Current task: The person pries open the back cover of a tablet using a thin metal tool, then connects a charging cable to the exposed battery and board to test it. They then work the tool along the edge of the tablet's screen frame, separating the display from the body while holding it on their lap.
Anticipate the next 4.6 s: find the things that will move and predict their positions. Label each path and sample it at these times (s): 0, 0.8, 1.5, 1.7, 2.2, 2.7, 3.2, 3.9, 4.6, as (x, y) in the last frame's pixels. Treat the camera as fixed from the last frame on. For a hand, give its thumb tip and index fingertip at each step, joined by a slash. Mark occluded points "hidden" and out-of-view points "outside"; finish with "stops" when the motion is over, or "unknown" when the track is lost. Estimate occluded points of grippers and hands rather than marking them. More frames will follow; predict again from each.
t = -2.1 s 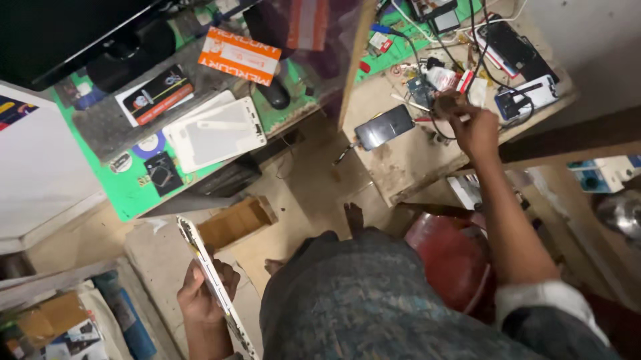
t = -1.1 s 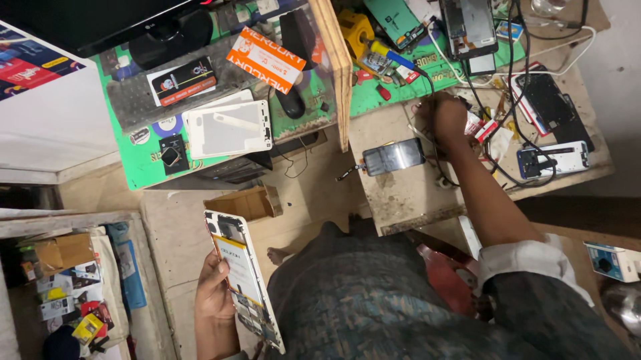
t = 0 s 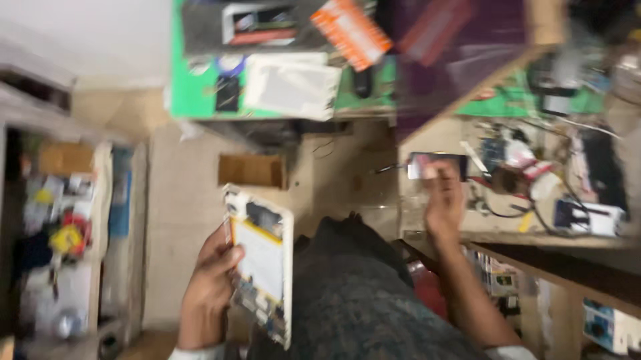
white tablet with exposed battery and board: (260, 262) (105, 298) outside outside outside outside outside outside outside
left hand: (243, 249)/(253, 219) (59, 312)/(72, 289) outside outside outside outside outside outside outside
right hand: (430, 171)/(429, 166) (104, 280)/(103, 266) outside outside outside outside outside outside outside

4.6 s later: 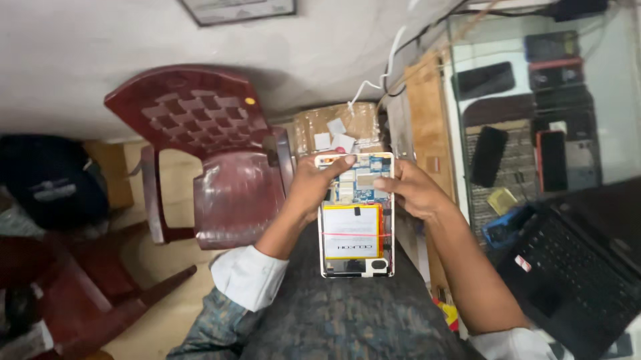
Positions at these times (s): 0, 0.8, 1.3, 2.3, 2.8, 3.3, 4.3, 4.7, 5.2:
white tablet with exposed battery and board: (356, 215) (307, 231) (327, 213) (347, 253) (339, 286) (345, 311) (335, 331) (333, 334) (330, 334)
white charging cable: (391, 58) (392, 86) (382, 98) (422, 168) (400, 207) (405, 216) (401, 223) (395, 224) (394, 223)
red rubber band: (355, 235) (316, 248) (329, 237) (318, 271) (307, 308) (311, 341) outside stops
left hand: (350, 161)/(353, 161) (276, 203)/(282, 200) (316, 187)/(321, 179) (381, 218)/(378, 214) (366, 283)/(370, 256) (383, 308)/(366, 288) (381, 328)/(373, 293) (382, 326)/(369, 289) (378, 320)/(360, 295)
right hand: (369, 180)/(357, 170) (333, 110)/(338, 103) (389, 176)/(377, 186) (462, 196)/(460, 189) (448, 263)/(437, 253) (434, 288)/(424, 282) (438, 299)/(425, 296) (434, 302)/(421, 295) (426, 306)/(414, 300)

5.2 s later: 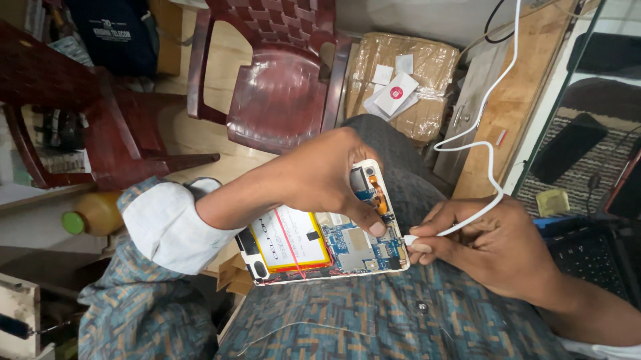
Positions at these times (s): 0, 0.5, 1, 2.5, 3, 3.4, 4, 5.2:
white tablet with exposed battery and board: (324, 226) (319, 228) (318, 228) (313, 232) (312, 234) (313, 233) (315, 235) (316, 230)
white charging cable: (438, 147) (430, 148) (424, 147) (424, 149) (424, 151) (428, 150) (424, 154) (425, 158)
left hand: (377, 233)/(368, 206) (370, 235)/(364, 208) (370, 237)/(364, 208) (364, 237)/(354, 212) stops
right hand: (427, 245)/(418, 236) (419, 246)/(414, 239) (417, 246)/(413, 242) (407, 251)/(404, 245) (404, 250)/(403, 247) (404, 249)/(404, 245) (404, 252)/(403, 245) (405, 255)/(407, 248)

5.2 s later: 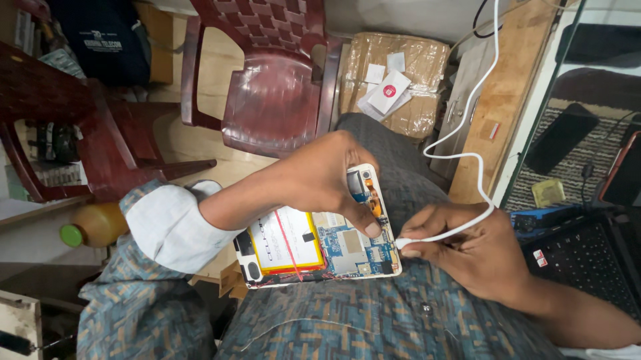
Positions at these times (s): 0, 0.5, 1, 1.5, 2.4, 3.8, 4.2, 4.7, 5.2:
white tablet with exposed battery and board: (320, 229) (321, 227) (331, 201) (325, 182) (321, 180) (315, 188) (322, 187) (363, 189) (396, 185)
white charging cable: (426, 152) (424, 148) (441, 142) (371, 40) (384, 41) (361, 56) (372, 46) (386, 36) (417, 35)
red rubber band: (287, 244) (288, 242) (304, 219) (326, 210) (326, 211) (324, 214) (328, 215) (356, 211) (384, 211)
left hand: (372, 233)/(362, 210) (373, 235)/(364, 206) (355, 179)/(358, 156) (341, 75)/(370, 66) (380, 69)/(405, 62) (364, 79)/(387, 70) (360, 80)/(383, 71) (349, 98)/(371, 81) (392, 96)/(408, 83)
right hand: (410, 250)/(412, 243) (414, 245)/(414, 237) (425, 238)/(412, 198) (436, 225)/(424, 194) (398, 229)/(390, 203) (391, 256)/(364, 228) (405, 239)/(395, 217) (421, 217)/(408, 189) (415, 179)/(428, 130)

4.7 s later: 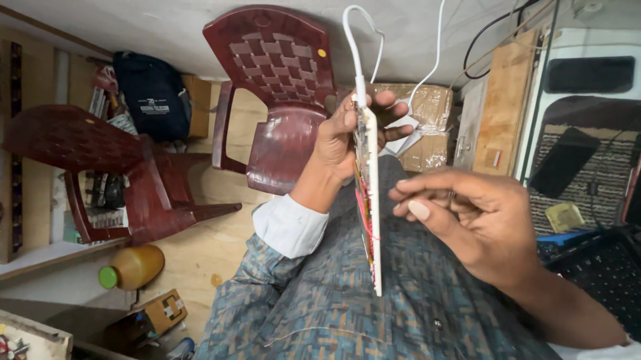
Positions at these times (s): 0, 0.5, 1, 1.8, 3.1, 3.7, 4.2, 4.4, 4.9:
white tablet with exposed battery and board: (370, 195) (397, 185) (439, 181) (447, 179) (368, 187) (399, 175) (391, 213) (391, 211) (376, 191)
white charging cable: (377, 65) (399, 60) (402, 66) (421, 78) (410, 88) (460, 92) (460, 152) (467, 160) (456, 109)
red rubber band: (365, 215) (388, 209) (437, 210) (439, 211) (371, 207) (377, 193) (367, 230) (372, 232) (363, 204)
left hand: (351, 116)/(368, 102) (384, 109)/(398, 100) (389, 155)/(419, 84) (399, 161)/(424, 142) (371, 141)/(392, 131) (400, 135)/(405, 123) (419, 218)/(417, 194) (424, 221)/(423, 195) (383, 190)/(385, 174)
right hand: (418, 206)/(405, 184) (411, 176)/(420, 135) (458, 143)/(442, 120) (463, 157)/(466, 122) outside/(547, 328) (538, 176)/(537, 142) (463, 241)/(460, 231) (477, 238)/(476, 227) (498, 188)/(486, 181)

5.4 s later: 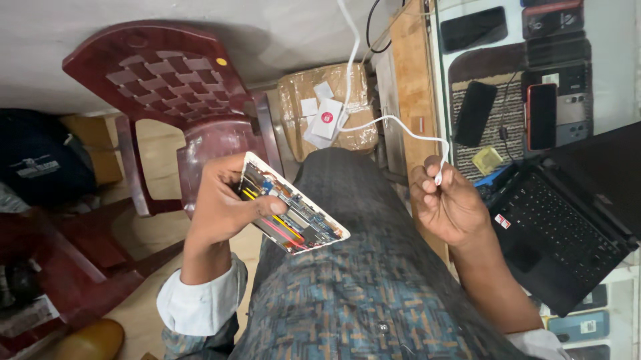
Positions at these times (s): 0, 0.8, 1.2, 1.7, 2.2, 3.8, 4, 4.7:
white tablet with exposed battery and board: (285, 208) (336, 192) (424, 249) outside outside outside outside outside
white charging cable: (343, 128) (346, 82) (379, 124) (437, 197) (527, 311) hidden hidden hidden
red rubber band: (280, 232) (330, 209) (422, 266) outside outside outside outside outside
left hand: (282, 204)/(274, 190) (333, 190)/(326, 176) (413, 240)/(403, 220) outside/(518, 354) outside outside outside outside
right hand: (450, 175)/(433, 177) (391, 154)/(385, 151) (455, 330)/(467, 278) outside outside unknown

